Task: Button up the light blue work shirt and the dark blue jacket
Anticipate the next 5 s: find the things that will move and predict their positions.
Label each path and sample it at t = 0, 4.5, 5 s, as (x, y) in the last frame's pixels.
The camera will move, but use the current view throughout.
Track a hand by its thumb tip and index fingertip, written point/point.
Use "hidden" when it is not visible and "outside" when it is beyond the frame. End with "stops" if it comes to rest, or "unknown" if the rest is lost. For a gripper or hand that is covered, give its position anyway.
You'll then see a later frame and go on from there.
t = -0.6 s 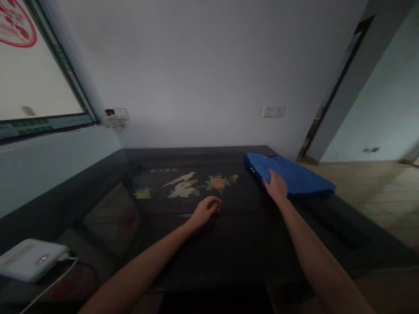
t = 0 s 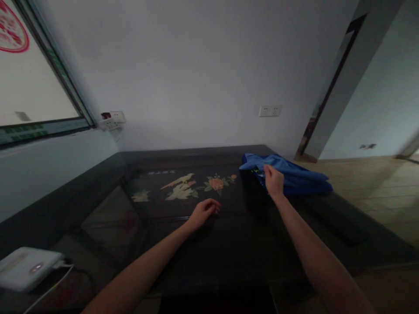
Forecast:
light blue work shirt: (287, 174) (219, 224) (219, 224)
left hand: (217, 206)/(220, 207) (109, 218)/(128, 200) (209, 178)/(213, 176)

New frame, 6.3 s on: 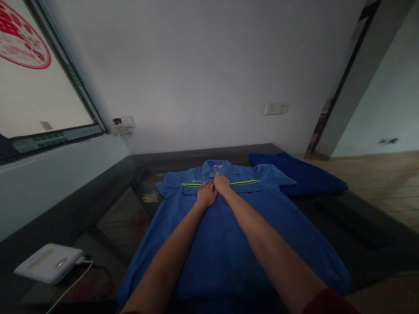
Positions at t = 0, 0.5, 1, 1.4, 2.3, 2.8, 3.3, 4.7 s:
left hand: (216, 189)/(215, 184) (207, 194)/(210, 190) (210, 189)/(211, 189) stops
right hand: (218, 178)/(216, 177) (212, 189)/(211, 185) (215, 190)/(212, 186) (213, 190)/(212, 186) (215, 188)/(213, 184) stops

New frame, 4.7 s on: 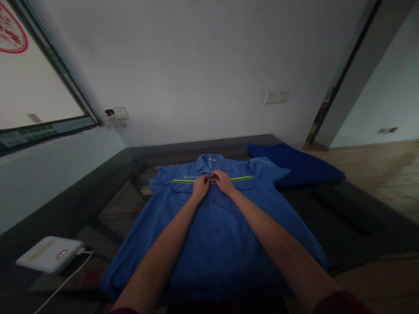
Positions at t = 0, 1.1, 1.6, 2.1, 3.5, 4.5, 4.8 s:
left hand: (209, 180)/(210, 182) (209, 180)/(210, 181) (209, 180)/(210, 182) (209, 181)/(211, 181) (209, 178)/(211, 180) (211, 175)/(213, 180) (218, 179)/(217, 185)
right hand: (216, 178)/(211, 178) (217, 178)/(210, 178) (213, 178)/(209, 181) (215, 180)/(210, 178) (212, 178)/(207, 178) (222, 171)/(220, 171) (223, 170)/(221, 169)

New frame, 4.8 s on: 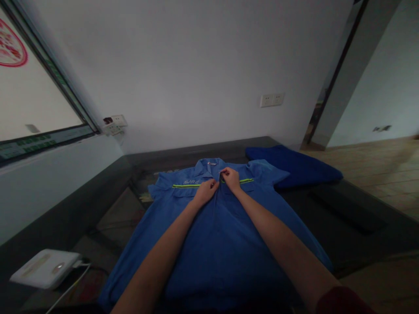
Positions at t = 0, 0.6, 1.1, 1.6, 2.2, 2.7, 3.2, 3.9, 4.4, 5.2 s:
left hand: (218, 183)/(216, 189) (211, 190)/(212, 192) (206, 191)/(211, 189) (206, 189)/(209, 186) (204, 191)/(208, 187) (204, 190)/(210, 190) (212, 189)/(214, 187) (209, 192)/(209, 191) (210, 187)/(209, 194) (211, 189)/(211, 193)
right hand: (222, 174)/(220, 174) (220, 174)/(215, 168) (215, 188)/(212, 187) (216, 185)/(212, 181) (216, 189)/(207, 186) (211, 192)/(211, 189) (213, 189)/(212, 188) (211, 188)/(213, 187) (211, 188)/(212, 189) (213, 191)/(214, 191)

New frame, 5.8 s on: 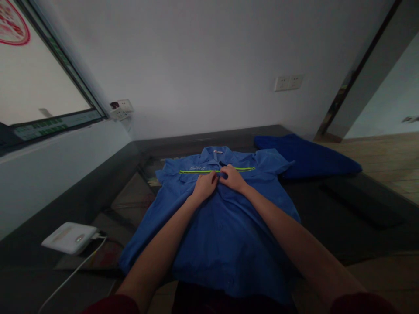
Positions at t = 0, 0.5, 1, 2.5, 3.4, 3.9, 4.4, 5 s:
left hand: (217, 178)/(218, 179) (215, 178)/(215, 178) (214, 176)/(213, 178) (210, 171)/(210, 174) (220, 191)/(213, 192) (223, 199)/(218, 196) (206, 180)/(207, 182) (212, 188)/(211, 188)
right hand: (220, 178)/(221, 178) (217, 178)/(218, 179) (217, 177)/(217, 178) (214, 188)/(216, 187) (224, 163)/(225, 163) (227, 168)/(228, 169) (231, 165)/(233, 167) (227, 173)/(228, 175)

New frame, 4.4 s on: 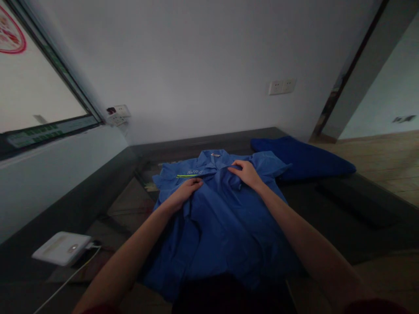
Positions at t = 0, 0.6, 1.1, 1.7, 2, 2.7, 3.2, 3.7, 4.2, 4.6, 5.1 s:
left hand: (203, 184)/(204, 186) (209, 193)/(208, 193) (221, 187)/(220, 190) (221, 183)/(219, 188) (222, 184)/(220, 188) (222, 181)/(220, 189) (220, 181)/(218, 184) (219, 183)/(219, 185) (221, 181)/(219, 188) (220, 181)/(219, 186) (219, 184)/(219, 186)
right hand: (228, 168)/(230, 170) (225, 176)/(225, 178) (223, 178)/(223, 181) (221, 179)/(224, 181) (222, 180)/(224, 181) (222, 182)/(225, 183) (221, 184)/(221, 184) (222, 183)/(222, 183) (222, 183)/(221, 183) (223, 183)/(225, 185) (224, 182)/(223, 182)

